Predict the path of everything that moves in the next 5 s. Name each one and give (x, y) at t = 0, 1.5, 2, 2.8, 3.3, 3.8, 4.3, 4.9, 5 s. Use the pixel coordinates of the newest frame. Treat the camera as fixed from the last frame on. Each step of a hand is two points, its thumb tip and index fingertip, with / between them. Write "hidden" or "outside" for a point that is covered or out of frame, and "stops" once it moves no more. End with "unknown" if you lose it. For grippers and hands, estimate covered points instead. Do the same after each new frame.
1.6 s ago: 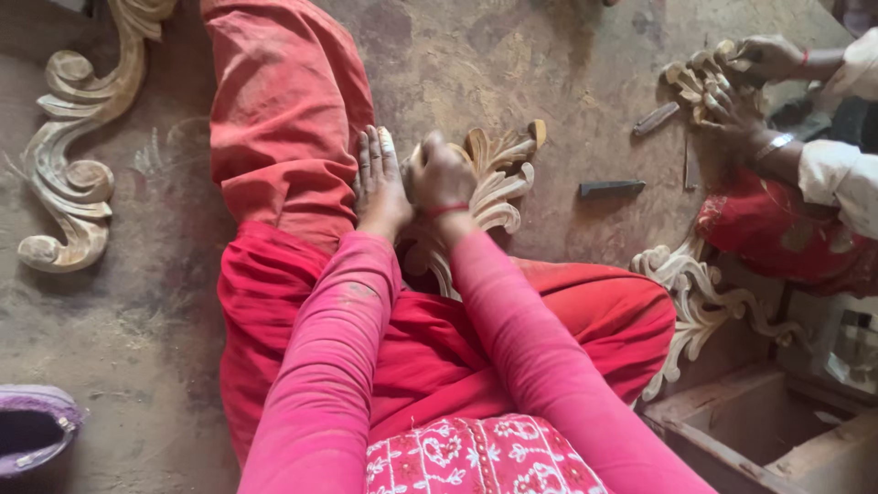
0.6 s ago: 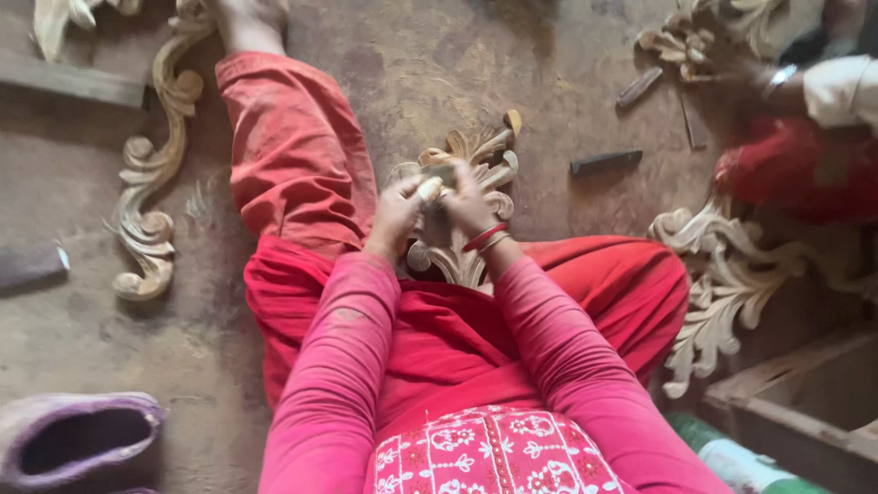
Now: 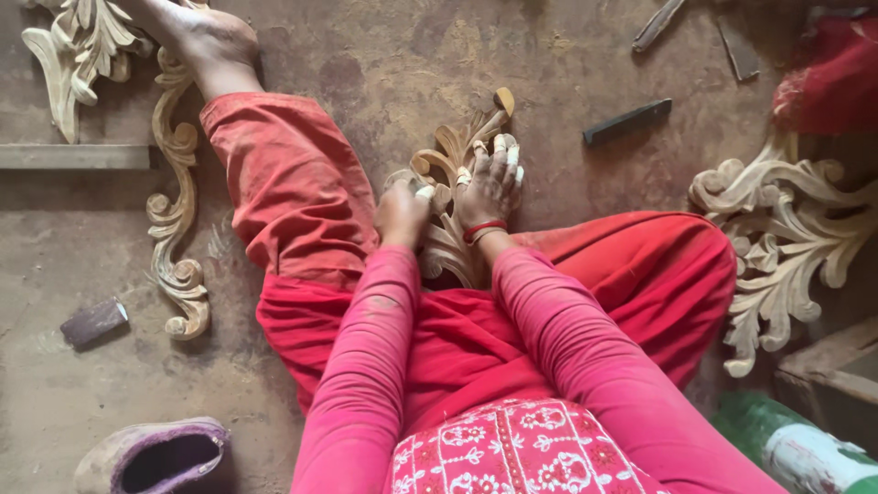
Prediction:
left hand: (426, 185)/(410, 182) (437, 198)/(425, 197) (436, 202)/(420, 200) (439, 199)/(427, 201) (420, 212)/(413, 206) (425, 215)/(421, 209) (404, 171)/(411, 176) (409, 238)/(361, 170) (411, 236)/(364, 169)
right hand: (460, 168)/(478, 143) (462, 184)/(481, 158) (464, 190)/(480, 162) (462, 193)/(479, 167) (462, 192)/(479, 166) (463, 189)/(479, 163) (442, 193)/(452, 175) (405, 207)/(418, 190) (401, 209)/(418, 194)

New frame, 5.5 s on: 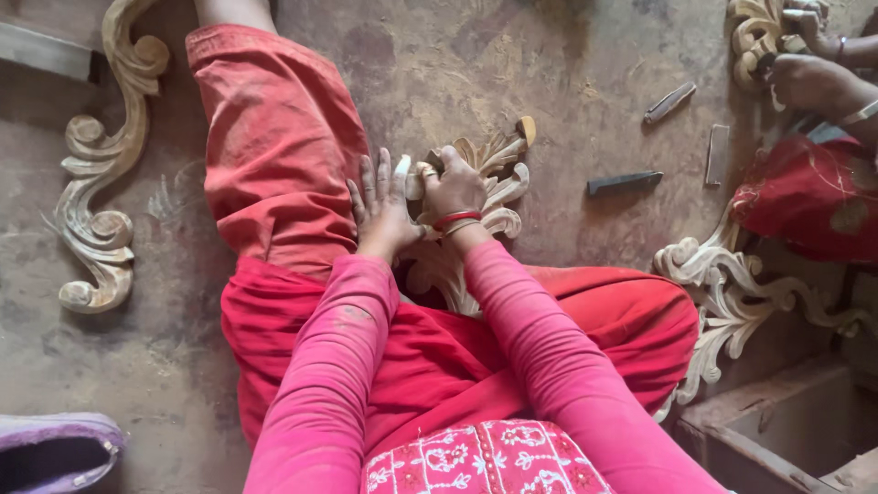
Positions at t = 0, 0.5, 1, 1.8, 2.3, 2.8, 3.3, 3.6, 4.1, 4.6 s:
dark folded piece of sandpaper: (435, 163) (434, 175) (425, 169) (500, 194) (431, 185) (473, 171) (480, 207) (457, 169) (474, 180) (491, 192)
left hand: (436, 235)/(400, 156) (439, 230)/(375, 154) (424, 206)/(364, 152) (446, 215)/(385, 145) (435, 164)/(435, 168) (478, 179)/(467, 166) (482, 184)/(482, 181) (459, 180)/(452, 173) (494, 196)/(497, 185) (485, 191)/(486, 183)
right hand: (426, 172)/(444, 166) (414, 173)/(433, 166) (411, 178)/(426, 177) (502, 171)/(510, 155) (494, 180)/(508, 162) (504, 170)/(521, 143) (503, 171)/(518, 145) (506, 174)/(519, 146) (512, 186)/(532, 155) (506, 180)/(522, 151)

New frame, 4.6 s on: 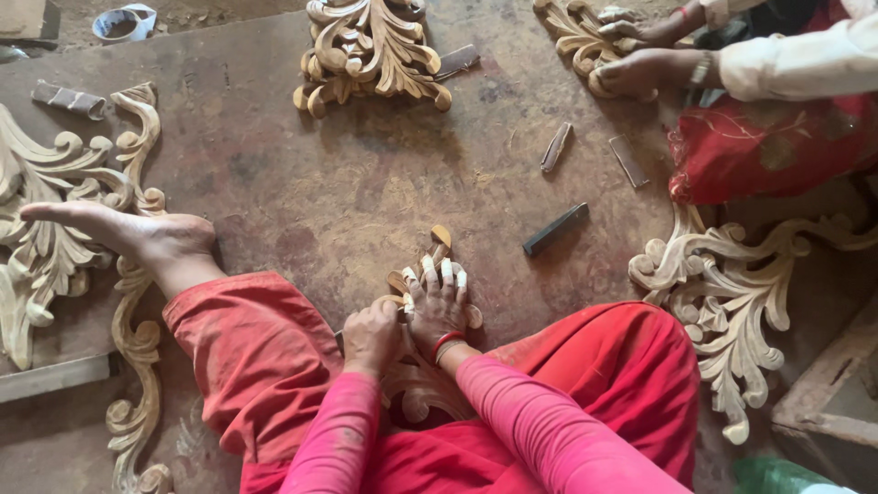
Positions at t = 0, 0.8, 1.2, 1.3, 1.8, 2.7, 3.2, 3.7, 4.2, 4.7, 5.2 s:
dark folded piece of sandpaper: (398, 317) (386, 339) hidden hidden hidden hidden hidden hidden hidden hidden hidden
left hand: (391, 319)/(389, 312) (359, 329)/(359, 318) (377, 361)/(306, 313) (376, 359)/(308, 312) (376, 356)/(314, 313) (370, 349)/(315, 310) (376, 352)/(317, 314) (373, 351)/(312, 314) (371, 358)/(311, 318) (373, 360)/(312, 319) (371, 355)/(307, 311)
right hand: (405, 302)/(408, 272) (382, 355)/(369, 319) (361, 352)/(353, 336) (360, 352)/(350, 337) (364, 350)/(351, 337) (352, 326)/(333, 304) (361, 321)/(347, 297) (357, 324)/(341, 299) (360, 356)/(344, 329) (354, 327)/(344, 304) (360, 366)/(354, 330)

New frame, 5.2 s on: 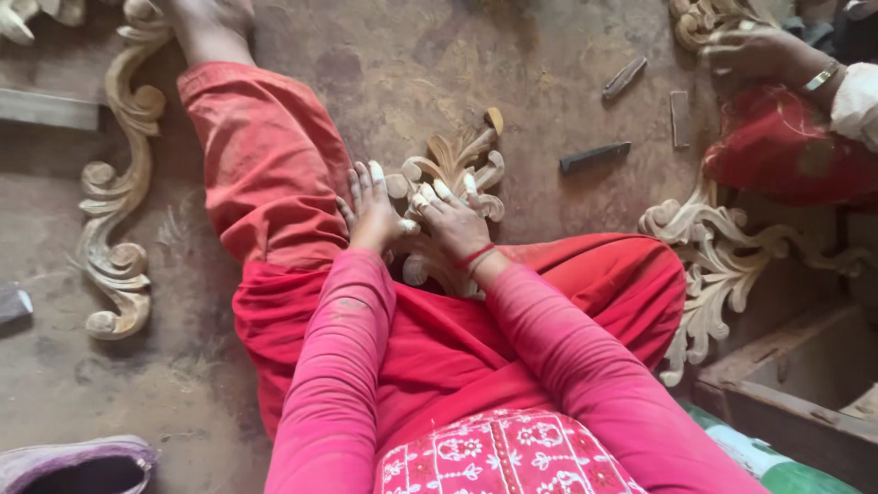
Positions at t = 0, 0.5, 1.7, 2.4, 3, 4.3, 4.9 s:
dark folded piece of sandpaper: hidden hidden hidden hidden hidden (477, 211) (452, 188)
left hand: (419, 224)/(366, 158) (395, 198)/(361, 166) (458, 194)/(448, 188) (452, 195)/(433, 190) (448, 201)/(433, 194) (441, 192)/(434, 186) (447, 240)/(402, 172)
right hand: (410, 229)/(415, 193) (451, 213)/(436, 199) (484, 204)/(501, 177) (474, 209)/(492, 180) (470, 210)/(488, 180) (472, 198)/(468, 191) (438, 195)/(460, 190)

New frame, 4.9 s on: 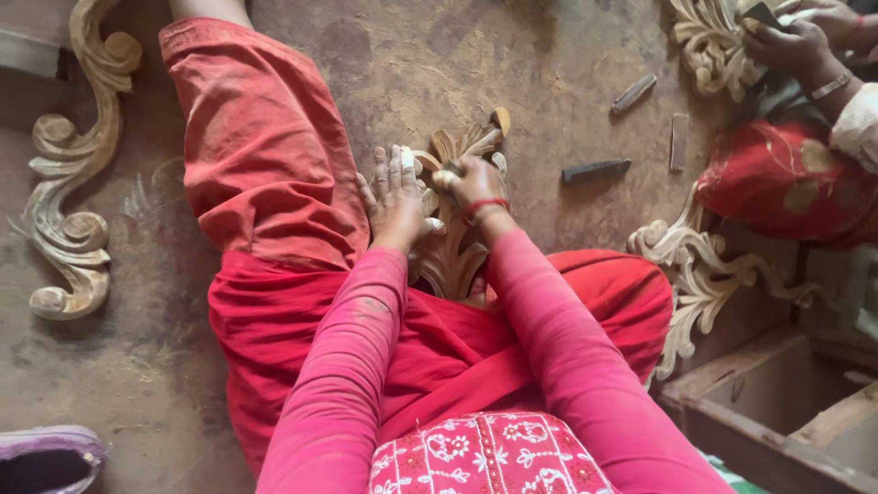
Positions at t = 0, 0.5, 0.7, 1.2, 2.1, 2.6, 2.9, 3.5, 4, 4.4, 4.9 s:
dark folded piece of sandpaper: (451, 170) (447, 151) hidden hidden (438, 142) (445, 156) (441, 144) (437, 141) (434, 138) (439, 154) (426, 155)
left hand: (441, 226)/(400, 147) (444, 224)/(402, 146) (445, 225)/(404, 146) (446, 223)/(405, 146) (446, 223)/(405, 142) (445, 217)/(402, 138) (448, 219)/(404, 139) (445, 218)/(403, 139) (447, 216)/(403, 137) (443, 215)/(400, 136) (436, 208)/(390, 136)
right hand: (435, 176)/(458, 173) (433, 164)/(452, 158) (436, 171)/(460, 169) (435, 160)/(457, 152) (431, 152)/(444, 141) (432, 157)/(447, 149) (428, 150)/(442, 139) (430, 146)/(450, 135) (427, 144)/(441, 134) (432, 157)/(446, 147) (429, 153)/(435, 146)

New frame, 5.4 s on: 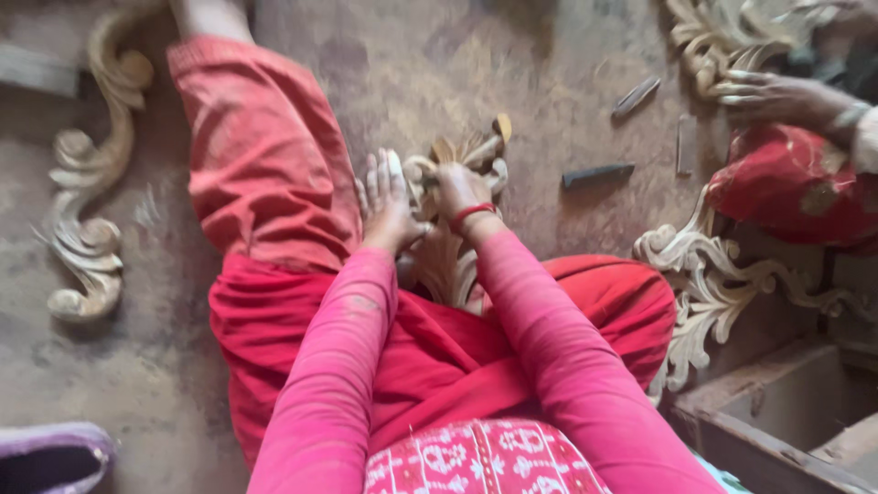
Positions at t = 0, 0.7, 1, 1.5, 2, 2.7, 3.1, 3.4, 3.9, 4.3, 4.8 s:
dark folded piece of sandpaper: (437, 182) (462, 198) (471, 204) (441, 204) hidden hidden hidden hidden hidden hidden hidden
left hand: (431, 228)/(383, 152) (420, 227)/(377, 156) (419, 233)/(384, 162) (422, 246)/(392, 162) (424, 235)/(399, 156) (439, 236)/(414, 170) (426, 225)/(393, 161) (439, 227)/(397, 154) (439, 228)/(409, 159) (439, 230)/(411, 161) (431, 234)/(407, 172)
right hand: (426, 185)/(431, 179) (437, 196)/(443, 181) (467, 205)/(482, 184) (448, 222)/(448, 201) (440, 196)/(435, 176) (445, 200)/(439, 178) (442, 194)/(438, 182) (466, 235)/(462, 222) (451, 201)/(445, 187) (449, 188)/(442, 168) (431, 196)/(432, 170)

